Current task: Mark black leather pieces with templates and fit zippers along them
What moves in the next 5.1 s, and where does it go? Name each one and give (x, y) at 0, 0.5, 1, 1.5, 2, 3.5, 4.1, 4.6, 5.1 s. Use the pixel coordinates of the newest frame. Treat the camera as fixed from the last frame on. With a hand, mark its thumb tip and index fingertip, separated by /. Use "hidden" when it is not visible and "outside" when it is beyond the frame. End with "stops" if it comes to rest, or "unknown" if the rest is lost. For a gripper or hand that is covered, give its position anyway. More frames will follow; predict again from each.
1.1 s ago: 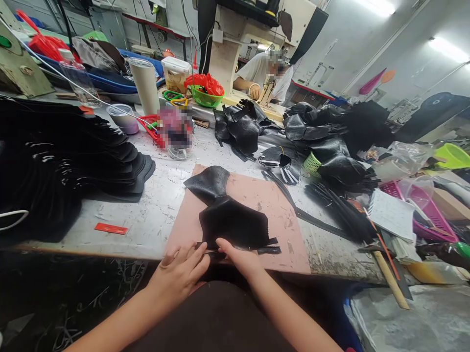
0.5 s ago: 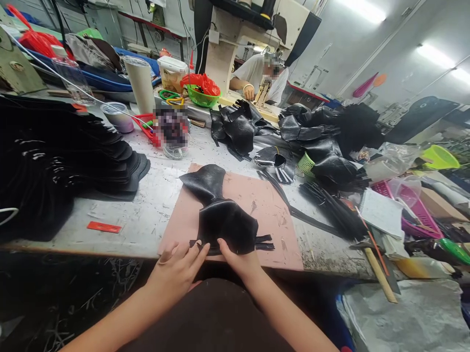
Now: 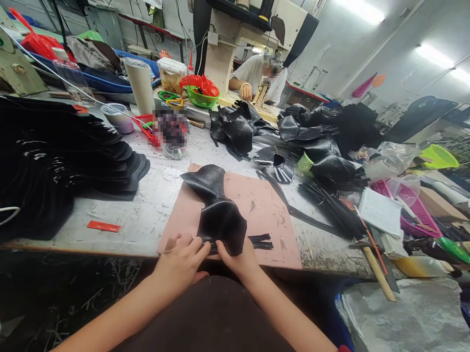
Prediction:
black zipper: (257, 242) (265, 240) (229, 247) (230, 245) (222, 241) (198, 246) (195, 244) (196, 238) (194, 240)
left hand: (205, 266)/(209, 244) (213, 269)/(216, 243) (214, 262)/(220, 244) (215, 261)/(223, 241) (218, 256)/(221, 248) (219, 243)/(218, 257) (227, 251)/(216, 239) (225, 248)/(217, 241) (228, 252)/(225, 257)
right hand: (220, 240)/(219, 235) (236, 244)/(238, 225) (236, 234)/(234, 223) (236, 234)/(233, 222) (232, 230)/(231, 221) (229, 246)/(227, 248) (233, 246)/(241, 259) (234, 246)/(237, 254) (235, 248)/(235, 254)

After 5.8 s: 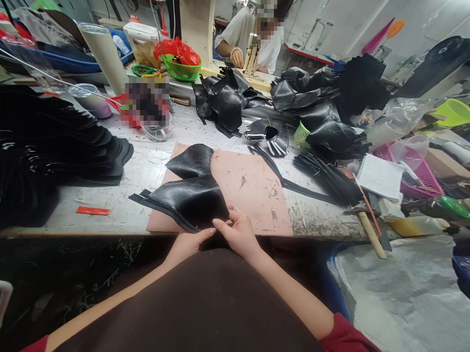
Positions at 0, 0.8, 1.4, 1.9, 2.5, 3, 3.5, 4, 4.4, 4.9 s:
black leather shoe upper: (192, 189) (193, 187) (211, 185) (207, 190) (211, 189) (212, 186) stops
black zipper: (172, 215) (174, 209) (222, 219) stops
silver marking pen: hidden hidden hidden (306, 199) (259, 235) (253, 216) (248, 216) stops
left hand: (217, 228)/(218, 226) (219, 221)/(217, 220) (224, 248)/(227, 245) (232, 251)/(228, 236) (233, 242)/(230, 240) stops
right hand: (214, 221)/(215, 226) (221, 221)/(220, 223) (285, 204)/(289, 201) (297, 206)/(299, 208) (246, 227)/(240, 225) (245, 211)/(242, 221) (241, 214)/(241, 224) stops

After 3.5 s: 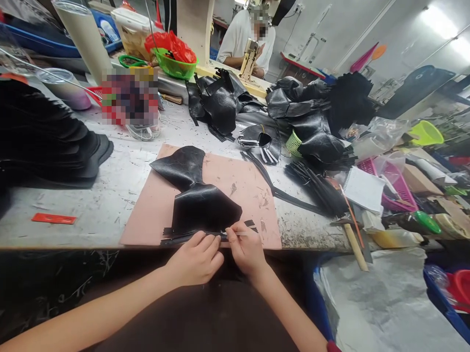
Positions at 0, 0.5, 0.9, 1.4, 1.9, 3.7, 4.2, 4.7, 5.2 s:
black leather shoe upper: (198, 196) (198, 195) (198, 196) (199, 194) (199, 195) (189, 222) (164, 212) (181, 203) (171, 249)
narrow black strip: hidden hidden hidden hidden hidden hidden hidden (47, 198) (147, 194)
left hand: (217, 256)/(213, 257) (217, 256)/(213, 257) (217, 256)/(213, 257) (217, 256)/(213, 257) (220, 255)/(215, 256) (166, 258)/(166, 257) (134, 244)/(132, 243) outside (133, 201)/(135, 197)

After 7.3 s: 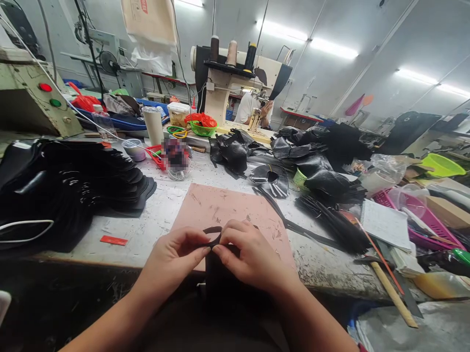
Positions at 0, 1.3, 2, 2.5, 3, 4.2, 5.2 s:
black leather shoe upper: (222, 281) (218, 280) (225, 280) (225, 280) (227, 288) (230, 283) (235, 278)
narrow black strip: (213, 236) (211, 249) (217, 252) (214, 252) (221, 256) (222, 253) (229, 253)
left hand: (212, 248)/(210, 241) (204, 256)/(210, 262) (209, 259)/(206, 263) (207, 259)/(218, 264) (211, 265)/(214, 275) (213, 264)/(218, 269) (228, 261)/(229, 258)
right hand: (217, 250)/(223, 256) (216, 256)/(219, 259) (225, 260)/(229, 261) (223, 257)/(225, 259) (229, 274)/(229, 276) (231, 260)/(229, 263) (234, 249)/(238, 251)

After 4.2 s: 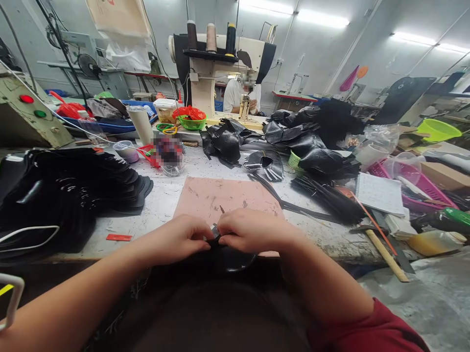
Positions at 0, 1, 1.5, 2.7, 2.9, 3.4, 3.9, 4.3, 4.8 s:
narrow black strip: (215, 235) (220, 233) (229, 213) (223, 218) (223, 218) (223, 223) (224, 218) (223, 214) (222, 213)
left hand: (206, 245)/(213, 249) (219, 239)/(221, 238) (221, 229)/(215, 232) (220, 234)/(221, 231) (221, 233)/(222, 232) (221, 229)/(221, 233) (218, 230)/(218, 232) (217, 228)/(213, 231) (213, 230)/(218, 229)
right hand: (224, 240)/(223, 243) (224, 229)/(228, 231) (235, 219)/(244, 223) (234, 225)/(232, 227) (234, 226)/(233, 229) (234, 228)/(237, 232) (228, 228)/(229, 234) (227, 227)/(232, 230) (222, 226)/(223, 227)

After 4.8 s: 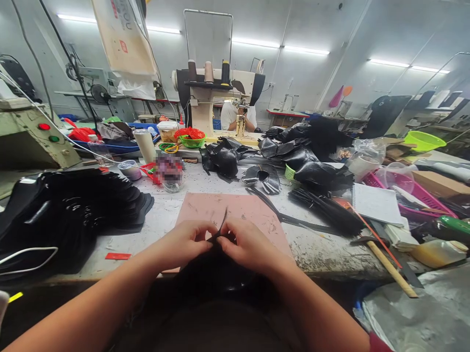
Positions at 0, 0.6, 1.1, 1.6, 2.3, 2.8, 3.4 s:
black leather shoe upper: (219, 270) (213, 270) (216, 271) (218, 272) (218, 271) (218, 272) (203, 272)
narrow black strip: (220, 228) (220, 222) (214, 232) (217, 231) (216, 231) (219, 234) (205, 236)
left hand: (212, 245)/(217, 244) (210, 241)/(208, 246) (212, 246)/(215, 249) (214, 245)/(208, 251) (214, 243)/(211, 250) (214, 247)/(213, 253) (194, 241)/(201, 242)
right hand: (221, 241)/(222, 241) (220, 242)/(219, 247) (217, 242)/(224, 245) (220, 246)/(221, 248) (218, 239)/(219, 243) (217, 240)/(219, 234) (205, 239)/(204, 236)

